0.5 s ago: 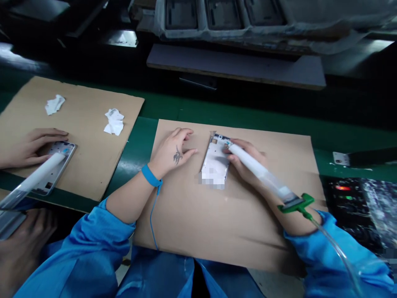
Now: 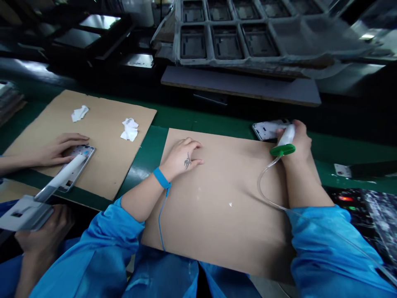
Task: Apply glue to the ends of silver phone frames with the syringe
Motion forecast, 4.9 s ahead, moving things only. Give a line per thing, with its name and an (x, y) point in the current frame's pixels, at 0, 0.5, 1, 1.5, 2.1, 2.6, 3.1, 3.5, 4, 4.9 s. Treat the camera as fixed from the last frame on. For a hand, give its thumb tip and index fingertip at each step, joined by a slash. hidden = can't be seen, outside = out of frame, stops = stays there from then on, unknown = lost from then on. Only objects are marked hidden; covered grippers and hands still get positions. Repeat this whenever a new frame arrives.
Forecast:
white glue syringe with green cap: (286, 140) (229, 148) (227, 127) (240, 125) (240, 118) (258, 128) (254, 124) (247, 149) (223, 180) (260, 168)
silver phone frame: (271, 130) (361, 149) stops
silver phone frame: (211, 98) (211, 98) (211, 98) (224, 96) (232, 96) (252, 107) (262, 107) (246, 133) (213, 194) (210, 204)
left hand: (205, 163)/(201, 148) (205, 164)/(203, 151) (207, 177)/(205, 156) (207, 176)/(205, 156) (207, 175)/(205, 155) (208, 174)/(205, 155) (206, 174)/(202, 153) (204, 167)/(200, 151) (198, 152)/(194, 147) (206, 178)/(210, 148)
right hand: (276, 129)/(288, 116) (218, 136)/(216, 125) (218, 118)/(222, 106) (236, 115)/(246, 104) (231, 116)/(252, 102) (245, 124)/(274, 110) (249, 122)/(271, 111) (238, 143)/(258, 127) (217, 177)/(217, 153) (244, 155)/(243, 138)

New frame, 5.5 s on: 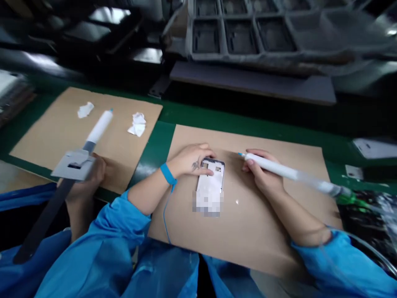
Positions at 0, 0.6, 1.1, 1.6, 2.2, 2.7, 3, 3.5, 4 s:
white glue syringe with green cap: (292, 174) (274, 177) (268, 176) (268, 176) (270, 177) (271, 176) (271, 177) (274, 176) (275, 176)
silver phone frame: (210, 185) (218, 188) stops
left hand: (214, 177)/(215, 160) (220, 178)/(216, 163) stops
right hand: (247, 159)/(248, 154) (225, 169)/(231, 165) (224, 168)/(229, 164) (223, 168)/(229, 164) (222, 169)/(230, 166) (222, 170)/(231, 166) stops

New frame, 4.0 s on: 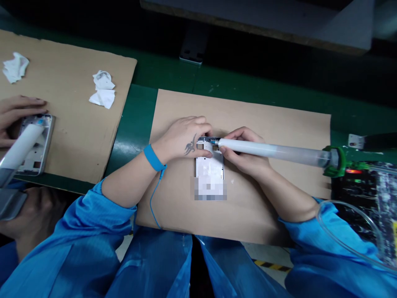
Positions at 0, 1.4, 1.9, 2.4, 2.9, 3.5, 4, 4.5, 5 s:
white glue syringe with green cap: (276, 152) (276, 150) (270, 149) (274, 149) (275, 149) (280, 150) (248, 177) (309, 114) (270, 81)
silver phone frame: (210, 168) (209, 168) (209, 168) (210, 169) (210, 169) (210, 169) (212, 153) (336, 92) hidden
silver phone frame: (194, 45) (194, 45) (194, 45) (194, 45) (194, 45) (194, 45) (194, 45) (194, 45) (291, 43)
left hand: (213, 157)/(208, 139) (212, 158)/(207, 140) (212, 158)/(208, 139) (211, 157)/(208, 139) (211, 158)/(208, 139) (211, 157)/(207, 138) (187, 112)/(188, 98) (198, 134)/(187, 108) (195, 147)/(189, 103)
right hand: (217, 147)/(227, 143) (216, 144)/(227, 140) (214, 143)/(223, 140) (216, 143)/(227, 140) (217, 144)/(227, 141) (219, 145)/(229, 142) (216, 157)/(218, 139) (311, 99)/(321, 91) (262, 75)/(301, 61)

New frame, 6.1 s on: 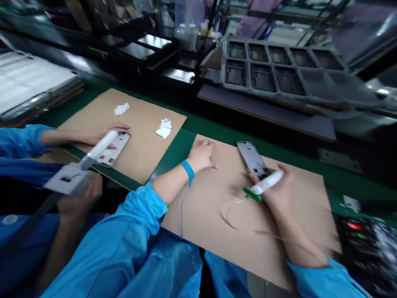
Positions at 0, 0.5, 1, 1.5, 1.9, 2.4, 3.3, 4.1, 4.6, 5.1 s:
white glue syringe with green cap: (265, 184) (272, 183) (281, 179) (278, 177) (279, 179) (297, 181) (294, 186) (281, 190) (281, 190) (277, 189)
silver phone frame: (253, 161) (238, 156) (238, 156) (242, 158) (243, 165) (236, 182) (236, 184) stops
left hand: (216, 168)/(214, 147) (216, 164)/(211, 142) (216, 164)/(212, 142) (227, 157)/(219, 133) (231, 174)/(230, 145) (229, 176)/(225, 163) (232, 178)/(226, 166) (231, 181)/(228, 170) stops
right hand: (247, 175)/(274, 164) (254, 177)/(278, 159) (264, 171)/(286, 158) (261, 168)/(280, 156) (260, 171)/(277, 155) (293, 169)/(266, 161) (260, 172)/(261, 165) (245, 180)/(244, 173) (244, 179)/(244, 174) (241, 178)/(242, 173)

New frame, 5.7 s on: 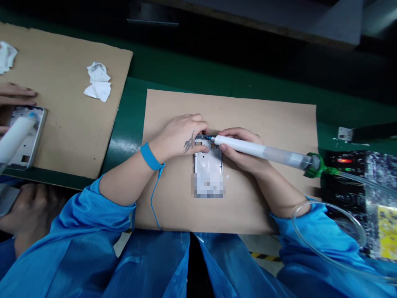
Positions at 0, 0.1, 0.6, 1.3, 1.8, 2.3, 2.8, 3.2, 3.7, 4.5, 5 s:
white glue syringe with green cap: (264, 152) (264, 153) (267, 153) (269, 153) (271, 152) (275, 152) (275, 151) (274, 150) (273, 149) (271, 149) (278, 148)
right hand: (218, 146)/(220, 138) (218, 146)/(220, 138) (217, 146)/(220, 138) (217, 147)/(220, 140) (219, 146)/(222, 140) (220, 145)/(223, 140) (221, 145)/(224, 139) (221, 143)/(224, 138) (220, 142)/(223, 136) (218, 141)/(222, 136) (228, 139)/(228, 136)

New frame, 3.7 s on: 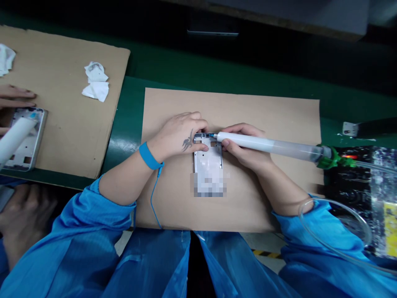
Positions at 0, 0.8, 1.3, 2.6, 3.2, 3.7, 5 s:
white glue syringe with green cap: (274, 147) (271, 146) (278, 145) (231, 82) (237, 68) (231, 99) (244, 101)
silver phone frame: (208, 164) (208, 164) (209, 165) outside stops
silver phone frame: (213, 25) (213, 25) (213, 25) (213, 25) outside (291, 3) hidden
left hand: (208, 149)/(205, 135) (210, 150)/(204, 135) (211, 149)/(204, 133) (198, 135)/(192, 101) (203, 141)/(195, 101) (201, 144)/(196, 101) (197, 151)/(199, 107)
right hand: (219, 140)/(222, 134) (218, 140)/(221, 134) (227, 137)/(227, 134) (220, 75)/(231, 49) (227, 62)/(249, 36) (217, 89)/(231, 64) (232, 102)/(237, 64)

